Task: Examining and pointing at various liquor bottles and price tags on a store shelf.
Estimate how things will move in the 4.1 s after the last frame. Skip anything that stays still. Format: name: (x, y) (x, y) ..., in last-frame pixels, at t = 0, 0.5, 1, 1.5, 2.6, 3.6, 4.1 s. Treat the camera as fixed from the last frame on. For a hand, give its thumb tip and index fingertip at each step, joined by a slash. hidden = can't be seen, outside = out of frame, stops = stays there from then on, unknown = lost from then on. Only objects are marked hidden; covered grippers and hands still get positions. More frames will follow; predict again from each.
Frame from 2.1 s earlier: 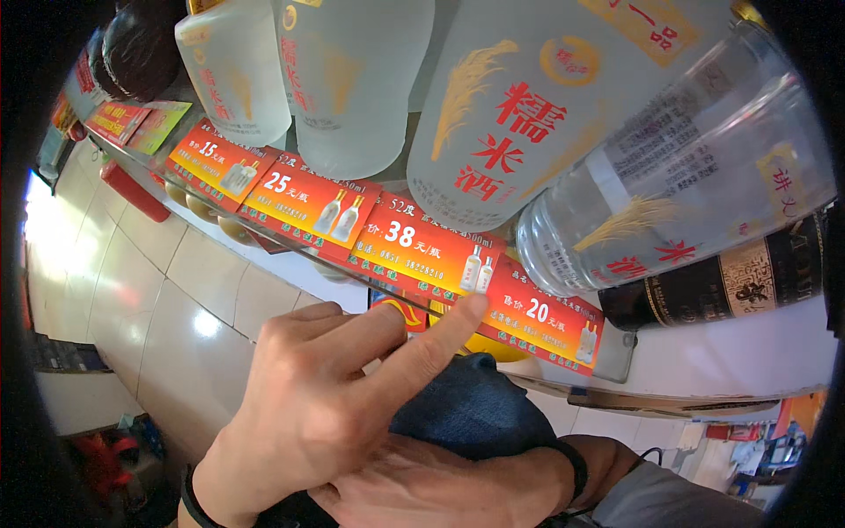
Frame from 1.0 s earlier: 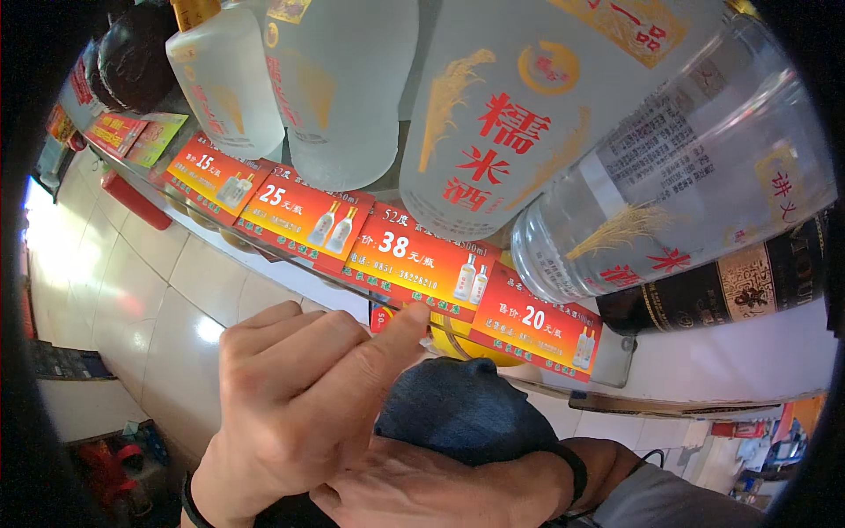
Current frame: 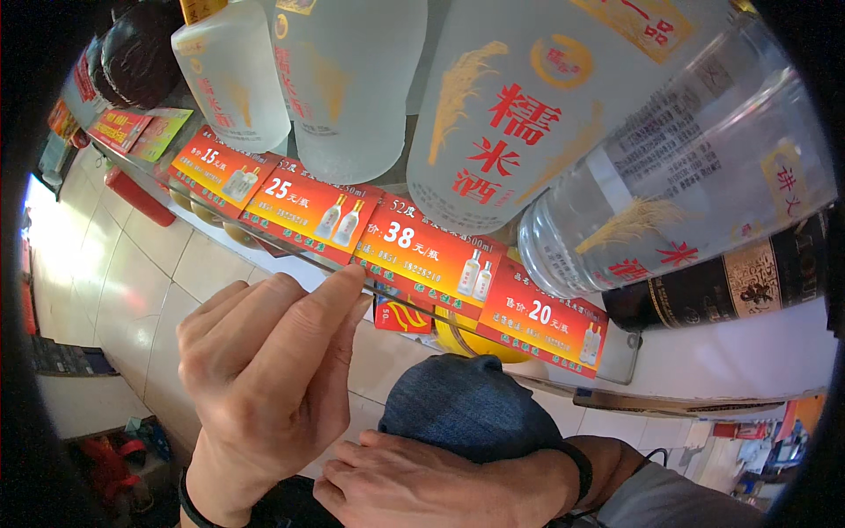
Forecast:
left hand: (332, 304)/(351, 267) (335, 299)/(351, 265) (378, 340)/(407, 277) (392, 344)/(425, 278) (396, 344)/(411, 269) (360, 319)/(322, 324) (138, 222)/(162, 250)
right hand: outside/(354, 509) (346, 503)/(341, 481) (350, 525)/(348, 502) (355, 527)/(335, 492) (356, 512)/(358, 483) (361, 523)/(354, 488) (356, 520)/(340, 485)

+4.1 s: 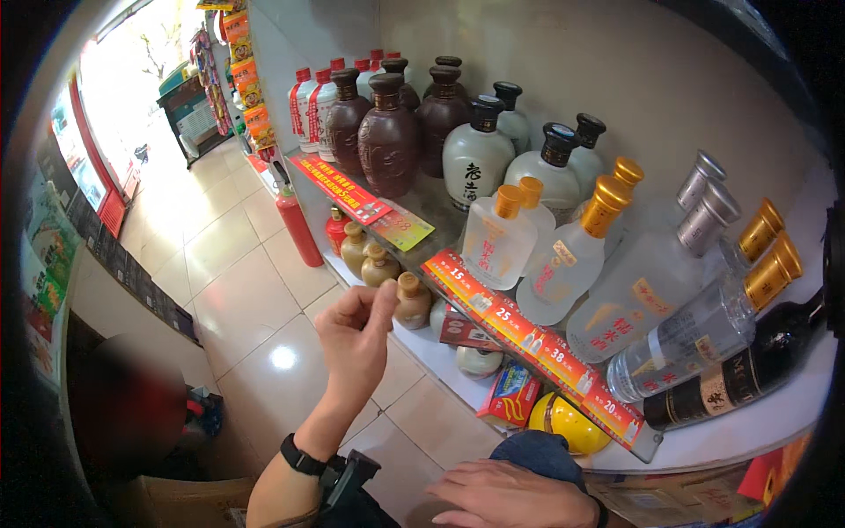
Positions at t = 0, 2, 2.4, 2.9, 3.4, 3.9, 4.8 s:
left hand: (395, 285)/(400, 309) (401, 289)/(411, 251) (401, 290)/(410, 251) (327, 274)/(324, 250) (299, 299)/(291, 300) (297, 375)/(299, 381) (195, 351)/(199, 342)
right hand: (444, 522)/(441, 498) (448, 519)/(447, 494) (445, 519)/(445, 493) (424, 515)/(429, 493) outside/(391, 512) (419, 478)/(404, 449) (345, 317)/(359, 311)

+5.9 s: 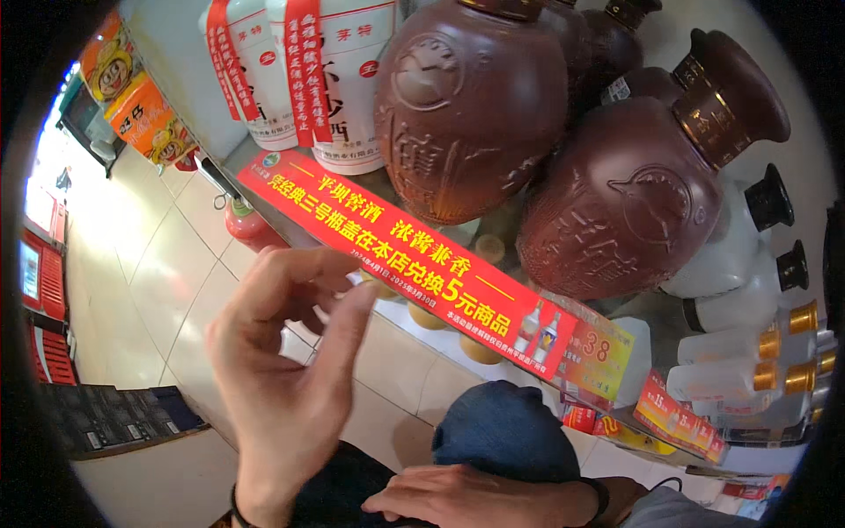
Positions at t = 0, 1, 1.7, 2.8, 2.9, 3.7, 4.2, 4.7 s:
long red promotional sign strip with yellow text: (403, 259) (403, 259) (403, 259) (403, 259) (403, 259) (414, 268) (422, 265) (423, 258)
left hand: (355, 290)/(339, 276) (364, 267)/(287, 215) (366, 267)/(282, 212) (333, 261)/(271, 207) (338, 262)/(273, 208) (474, 364)/(405, 280) (509, 376)/(435, 280) (421, 304)/(425, 289)
right hand: outside/(383, 523) outside/(418, 516) outside/(417, 511) outside/(414, 516) outside/(417, 519) outside/(420, 527) outside/(418, 523) outside/(416, 521)

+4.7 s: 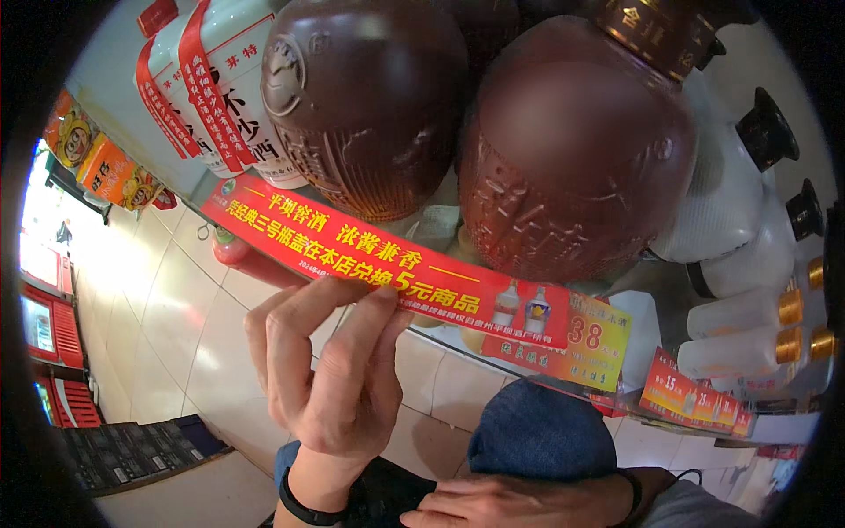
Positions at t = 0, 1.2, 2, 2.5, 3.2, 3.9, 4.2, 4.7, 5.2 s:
long red promotional sign strip with yellow text: (374, 260) (365, 273) (369, 276) (368, 276) (383, 275) (374, 274) (373, 276) (372, 274) (367, 263)
left hand: (380, 308)/(375, 292) (338, 301)/(333, 276) (355, 317)/(337, 307) (381, 333)/(376, 324) (452, 383)/(488, 333) (505, 387)/(471, 321) (495, 390)/(469, 330) (508, 399)/(500, 351) (504, 392)/(499, 355)

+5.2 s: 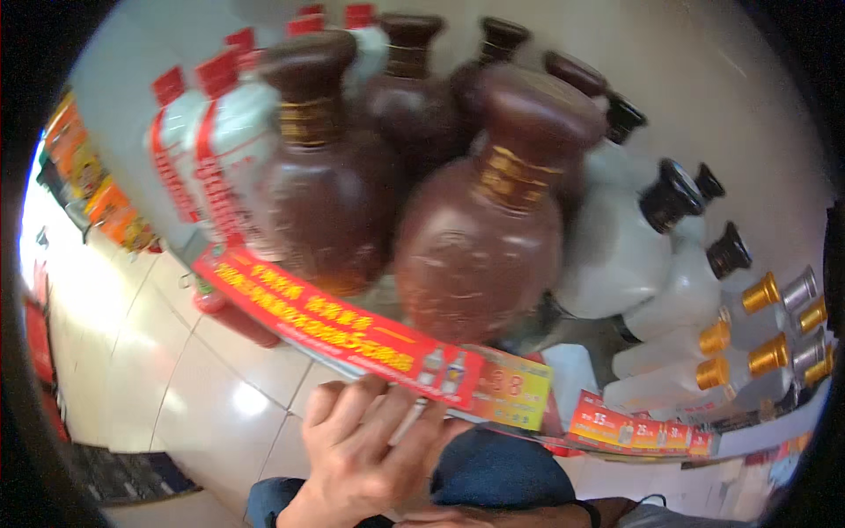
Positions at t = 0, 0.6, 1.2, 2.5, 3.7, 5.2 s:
long red promotional sign strip with yellow text: (333, 326) (321, 301) (335, 313) (327, 324) stops
left hand: (447, 432)/(439, 401) (462, 422)/(445, 395) (456, 419)/(421, 383) (372, 421)/(337, 361) (361, 413)/(331, 359) (176, 334)/(209, 334)

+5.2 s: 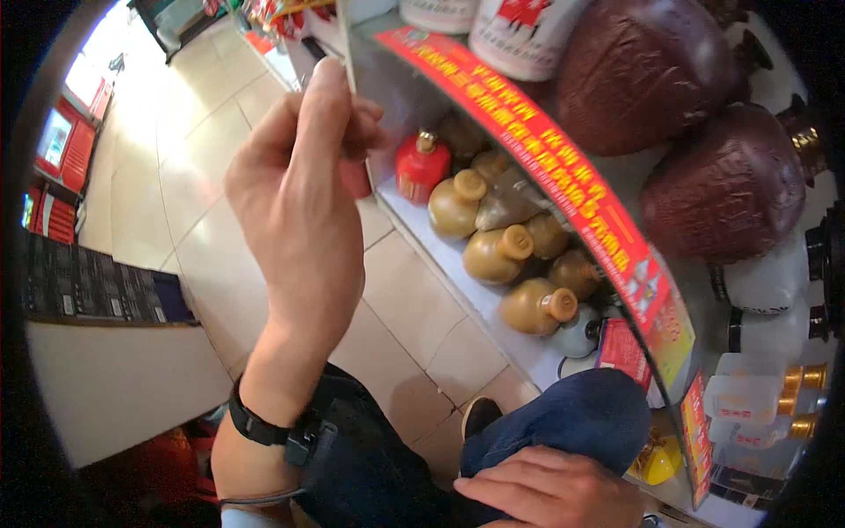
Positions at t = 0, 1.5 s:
left hand: (330, 74)/(367, 106) (354, 90)/(365, 101)

